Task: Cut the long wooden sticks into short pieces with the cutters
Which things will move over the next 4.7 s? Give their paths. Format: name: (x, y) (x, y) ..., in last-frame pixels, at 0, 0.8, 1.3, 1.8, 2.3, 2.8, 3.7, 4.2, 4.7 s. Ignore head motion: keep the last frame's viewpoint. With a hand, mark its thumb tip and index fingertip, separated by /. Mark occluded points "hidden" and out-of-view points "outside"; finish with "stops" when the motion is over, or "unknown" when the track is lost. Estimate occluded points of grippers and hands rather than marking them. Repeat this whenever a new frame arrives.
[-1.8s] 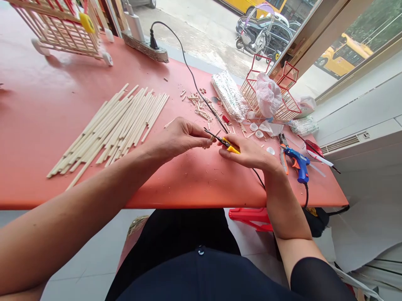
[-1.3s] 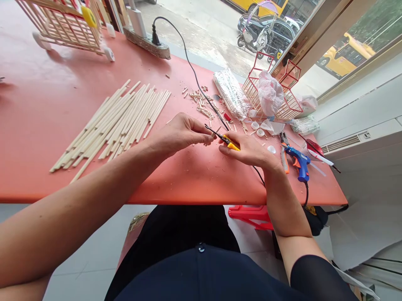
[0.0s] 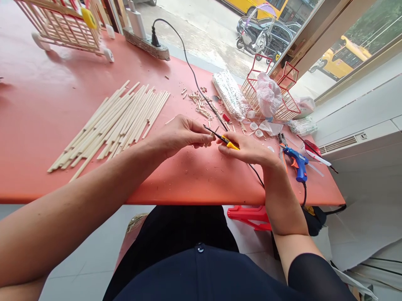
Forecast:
left hand: (216, 142)/(215, 141) (214, 140)/(213, 141) (214, 141)/(214, 140) (214, 142)/(214, 141) (214, 140)/(213, 141) (215, 137)/(212, 141) (223, 130)/(215, 133) (224, 132)/(218, 133) (223, 133)/(219, 134)
right hand: (215, 148)/(219, 148) (216, 147)/(221, 148) (215, 146)/(219, 148) (215, 148)/(220, 149) (217, 146)/(221, 147) (215, 143)/(226, 147) (211, 137)/(227, 146) (215, 142)/(223, 146) (214, 143)/(225, 146)

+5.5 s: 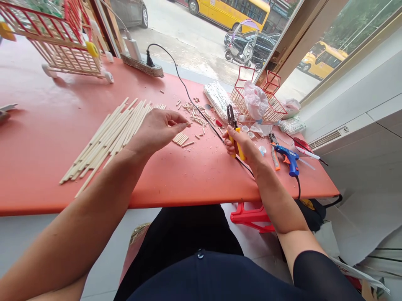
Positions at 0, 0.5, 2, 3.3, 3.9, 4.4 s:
yellow-handled cutters: (234, 129) (230, 130) (289, 122) (258, 121) (233, 130) (217, 142)
thin wooden stick: hidden hidden hidden (238, 131) (219, 144) (213, 148)
left hand: (189, 125)/(190, 127) (172, 127)/(173, 129) (240, 139)/(240, 145) (237, 138)/(228, 143) (229, 149)/(220, 152) (214, 153)/(213, 151)
right hand: (223, 124)/(224, 137) (225, 126)/(220, 140) (301, 109)/(273, 109) (246, 115)/(246, 123) (220, 136)/(226, 138) (217, 149)/(219, 144)

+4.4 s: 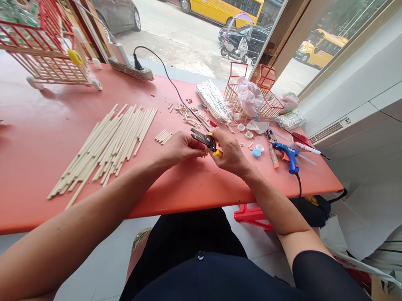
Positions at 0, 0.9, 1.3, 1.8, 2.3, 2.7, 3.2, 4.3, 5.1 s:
yellow-handled cutters: (210, 144) (213, 139) (219, 134) (216, 140) (217, 145) (217, 144) (216, 145) (214, 144) (211, 144)
thin wooden stick: (207, 150) (206, 150) (207, 147) (200, 135) (201, 137) stops
left hand: (208, 155)/(207, 153) (206, 154)/(208, 156) (207, 153)/(207, 155) (202, 143)/(202, 146) (202, 146)/(201, 147) stops
right hand: (211, 151)/(212, 145) (203, 147)/(214, 145) (207, 140)/(214, 139) (209, 147)/(215, 147) (211, 153)/(218, 153) (210, 152)/(219, 152) (209, 153)/(216, 153) (207, 152)/(215, 151) (206, 153)/(218, 151)

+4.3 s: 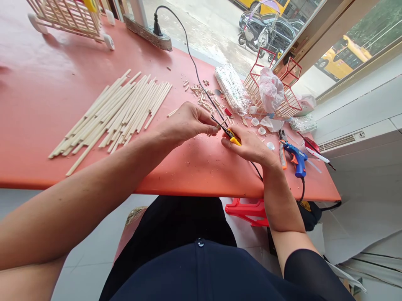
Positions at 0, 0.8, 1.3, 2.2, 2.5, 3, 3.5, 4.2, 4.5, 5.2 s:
yellow-handled cutters: (229, 134) (226, 133) (239, 121) (226, 118) (225, 119) (224, 119) (234, 115) (231, 136) stops
thin wooden stick: (222, 124) (219, 125) (217, 132) (215, 132) (214, 132) (214, 132) (216, 129) (220, 125) stops
left hand: (219, 131)/(219, 133) (219, 134)/(217, 133) (217, 139)/(217, 137) (213, 138)/(214, 140) (211, 137)/(211, 140) (211, 138)/(211, 141) (214, 138)/(213, 141) (220, 137)/(219, 138) (219, 138)/(218, 138) (217, 138)/(216, 138)
right hand: (221, 140)/(227, 142) (219, 142)/(231, 142) (225, 121)/(229, 125) (212, 123)/(219, 125) (211, 124)/(218, 127) (211, 123)/(218, 128) (221, 119)/(227, 124) (223, 144)/(226, 144) (223, 144)/(224, 145) (222, 144)/(228, 147)

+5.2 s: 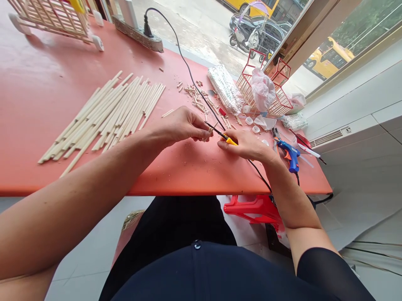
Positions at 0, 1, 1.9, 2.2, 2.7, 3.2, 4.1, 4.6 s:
left hand: (213, 137)/(211, 137) (210, 137)/(210, 137) (212, 137)/(211, 135) (213, 135)/(211, 133) (213, 136)/(212, 135) (211, 138)/(211, 135) (215, 134)/(212, 133) (218, 132)/(215, 128)

